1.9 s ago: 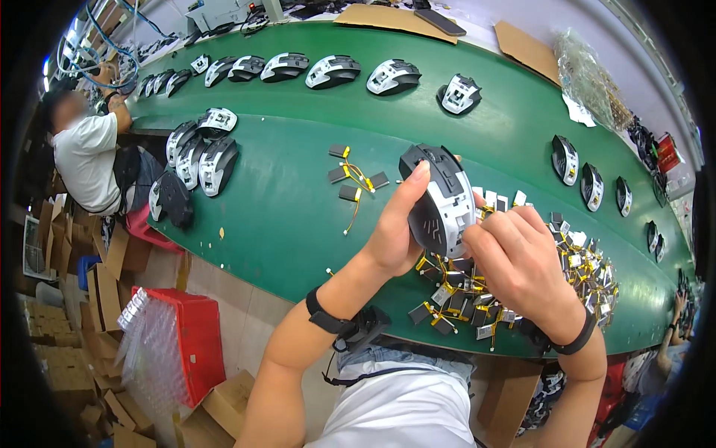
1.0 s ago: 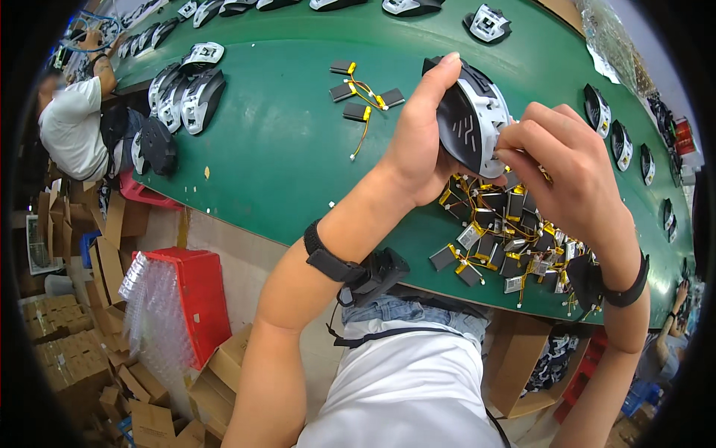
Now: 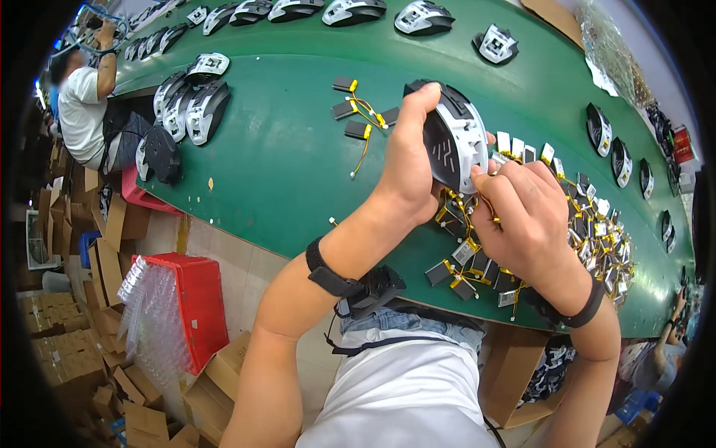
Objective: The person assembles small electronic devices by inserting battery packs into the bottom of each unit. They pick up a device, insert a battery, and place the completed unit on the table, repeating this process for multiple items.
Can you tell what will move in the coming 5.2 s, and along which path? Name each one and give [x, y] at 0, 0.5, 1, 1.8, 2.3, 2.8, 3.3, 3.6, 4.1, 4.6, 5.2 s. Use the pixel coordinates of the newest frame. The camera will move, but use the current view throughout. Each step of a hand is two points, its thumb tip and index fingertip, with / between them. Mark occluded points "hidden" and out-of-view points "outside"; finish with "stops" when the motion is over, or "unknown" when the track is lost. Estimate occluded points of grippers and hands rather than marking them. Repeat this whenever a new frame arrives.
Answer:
black and silver computer mouse: [452, 138] [471, 141] [484, 146] [489, 165] [462, 122] [460, 131] [453, 130] [478, 153] [474, 150] [450, 131] [451, 131]
small battery pack with wires: hidden hidden hidden hidden [535, 223] [486, 177] [484, 170] [496, 183] [498, 182] [476, 159] [479, 166]
left hand: [428, 86]/[477, 111] [447, 88]/[500, 105] [487, 174]/[498, 80] [511, 213]/[496, 92] [412, 86]/[477, 79] [424, 85]/[484, 93] [421, 86]/[477, 95] [458, 102]/[504, 117] [455, 99]/[503, 114] [410, 87]/[476, 99] [414, 84]/[477, 94]
right hand: [491, 197]/[485, 176] [503, 215]/[505, 189] [508, 217]/[492, 195] [500, 218]/[484, 194] [542, 233]/[549, 208] [490, 196]/[503, 152] [493, 201]/[497, 178] [500, 195]/[520, 187] [522, 210]/[526, 195] [478, 186]/[489, 169] [493, 208]/[487, 179]

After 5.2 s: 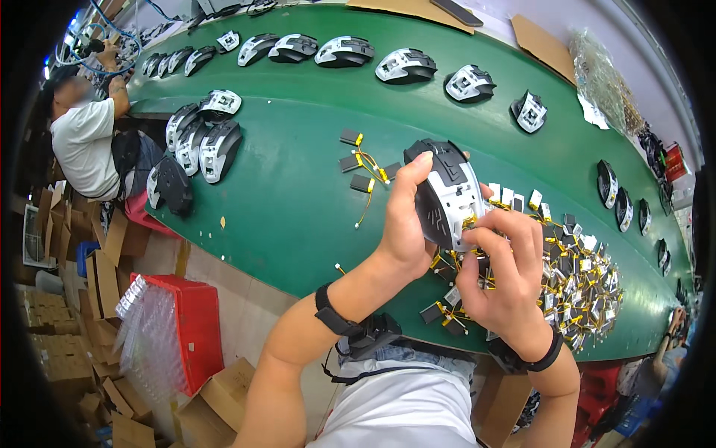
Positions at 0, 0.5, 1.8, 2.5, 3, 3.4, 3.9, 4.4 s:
black and silver computer mouse: [446, 194] [454, 191] [458, 195] [466, 199] [537, 161] [613, 183] stops
black and silver computer mouse: [529, 111] [529, 111] [529, 111] [529, 111] [529, 111] [529, 111] [561, 137] [426, 171]
left hand: [416, 151]/[470, 155] [414, 153]/[465, 159] [422, 155]/[476, 159] [434, 161]/[481, 166] [466, 186]/[484, 160] [451, 170]/[493, 196] [446, 165]/[463, 153] [381, 135]/[441, 132]
right hand: [480, 257]/[475, 235] [472, 272]/[459, 243] [487, 260]/[475, 238] [487, 265]/[479, 244] [519, 197]/[537, 140] [563, 138]/[583, 125] [531, 158]/[524, 118] [482, 252]/[482, 236]

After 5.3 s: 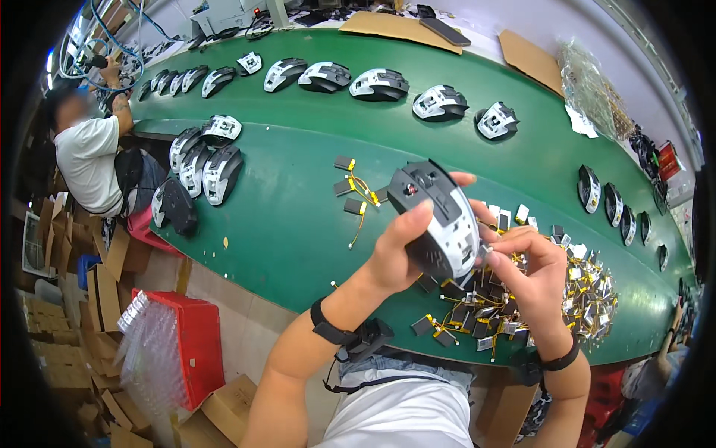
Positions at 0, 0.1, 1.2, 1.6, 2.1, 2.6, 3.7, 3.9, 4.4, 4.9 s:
black and silver computer mouse: [439, 220] [438, 224] [444, 227] [435, 238] [439, 241] [434, 236] [438, 216] [437, 212] [433, 214] [420, 208]
small battery pack with wires: [453, 291] [452, 292] [459, 290] [463, 287] [466, 286] hidden [525, 252] [524, 252] [466, 246] [462, 236]
left hand: [421, 195]/[470, 177] [428, 212]/[475, 181] [453, 251]/[476, 179] [441, 287]/[474, 172] [445, 292]/[477, 177] [434, 285]/[469, 169] [428, 227]/[465, 164] [423, 223]/[464, 164] [424, 227]/[461, 166] [421, 229]/[445, 159]
right hand: [489, 259]/[495, 252] [495, 256]/[500, 249] [501, 271]/[503, 269] [477, 264]/[493, 268] [473, 258]/[488, 263] [471, 258]/[472, 251] [522, 262]/[532, 237] [518, 263]/[520, 244] [471, 251]/[478, 239] [467, 242]/[472, 230]

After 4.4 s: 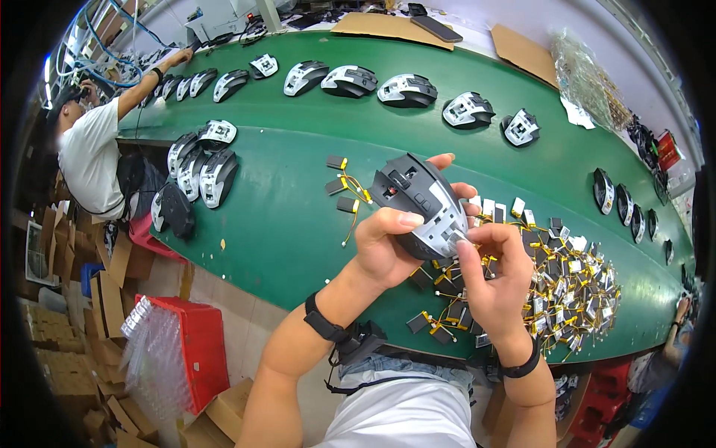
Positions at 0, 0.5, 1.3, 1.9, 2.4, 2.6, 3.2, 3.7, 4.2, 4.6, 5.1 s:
black and silver computer mouse: [421, 207] [377, 196] [312, 233] [384, 194] [388, 195] [407, 201] [462, 210] [597, 189] [608, 197] stops
black and silver computer mouse: [520, 128] [520, 128] [520, 128] [520, 128] [520, 128] [520, 128] [520, 128] [520, 128] [589, 148] [454, 202] [312, 166]
small battery pack with wires: [458, 239] [454, 230] [457, 237] [440, 227] [446, 229] [452, 234] hidden hidden hidden hidden hidden
small battery pack with wires: [335, 186] [335, 186] [335, 186] [335, 186] [335, 186] [335, 186] [335, 186] [335, 186] [335, 186] [335, 186] [377, 195]
left hand: [411, 220]/[450, 159] [408, 222]/[433, 153] [409, 211]/[454, 168] [384, 192]/[439, 166] [389, 193]/[439, 168] [400, 199]/[446, 172] [433, 218]/[455, 165] [452, 211]/[469, 204] [439, 206]/[450, 200] [440, 197]/[447, 180] [283, 157]/[321, 132]
right hand: [463, 244]/[470, 231] [459, 236]/[463, 223] [470, 258]/[478, 238] [449, 243]/[455, 230] [473, 256]/[456, 240] [474, 251]/[462, 235] [432, 259]/[455, 172] [577, 178]/[594, 174] [540, 148]/[543, 129] [473, 222]/[454, 162] [382, 210]/[376, 204]

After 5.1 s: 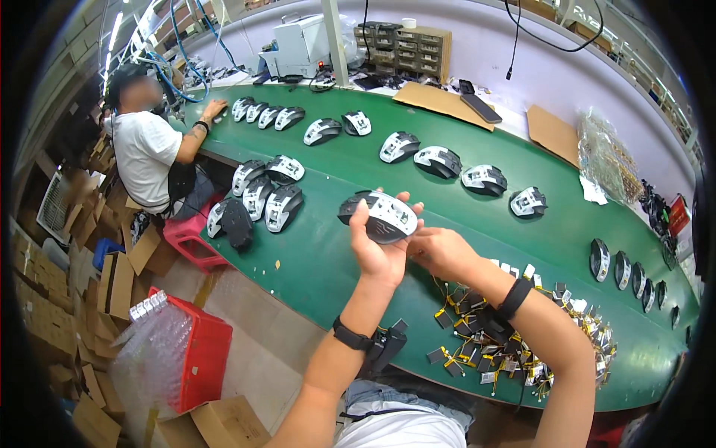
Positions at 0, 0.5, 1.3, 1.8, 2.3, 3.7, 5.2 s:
black and silver computer mouse: [379, 216] [420, 228] [462, 252] [455, 259] [455, 260] [457, 268] [452, 276]
small battery pack with wires: [419, 248] [457, 261] hidden hidden hidden hidden hidden
left hand: [356, 205]/[385, 191] [409, 216]/[431, 200] [462, 251]/[476, 226] [448, 239]/[476, 238] [458, 260]/[478, 228] [441, 232]/[475, 236] [446, 298]/[465, 222]
right hand: [418, 261]/[414, 255] [486, 234]/[480, 231] [502, 245]/[508, 243] [502, 266]/[497, 258] [510, 266]/[513, 260] [482, 307]/[478, 295] [469, 308]/[462, 300]

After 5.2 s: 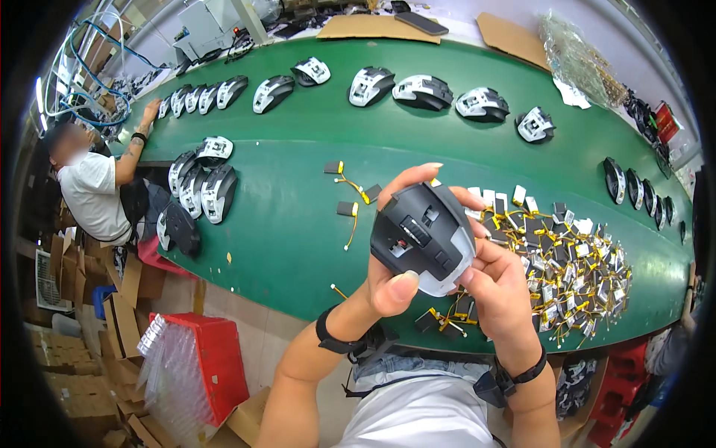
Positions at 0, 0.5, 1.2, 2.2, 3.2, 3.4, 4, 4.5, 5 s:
black and silver computer mouse: [424, 237] [406, 216] [408, 205] [420, 217] [427, 204] [425, 209] [432, 211] [508, 145] [633, 192]
small battery pack with wires: hidden [479, 292] [445, 243] [441, 250] hidden hidden hidden hidden hidden
left hand: [416, 286]/[427, 155] [377, 206]/[417, 148] [373, 183]/[418, 157] [392, 180]/[441, 167] [402, 171]/[439, 163] [406, 172]/[446, 173] [412, 180]/[445, 168] [447, 210]/[441, 162] [443, 204]/[455, 188]
right hand: [460, 267]/[449, 256] [474, 290]/[474, 262] [443, 244]/[455, 221] [445, 252]/[456, 244] [462, 255]/[454, 231] [458, 265]/[453, 243] [457, 265]/[457, 229] [514, 175]/[522, 132] [579, 134]/[595, 134]

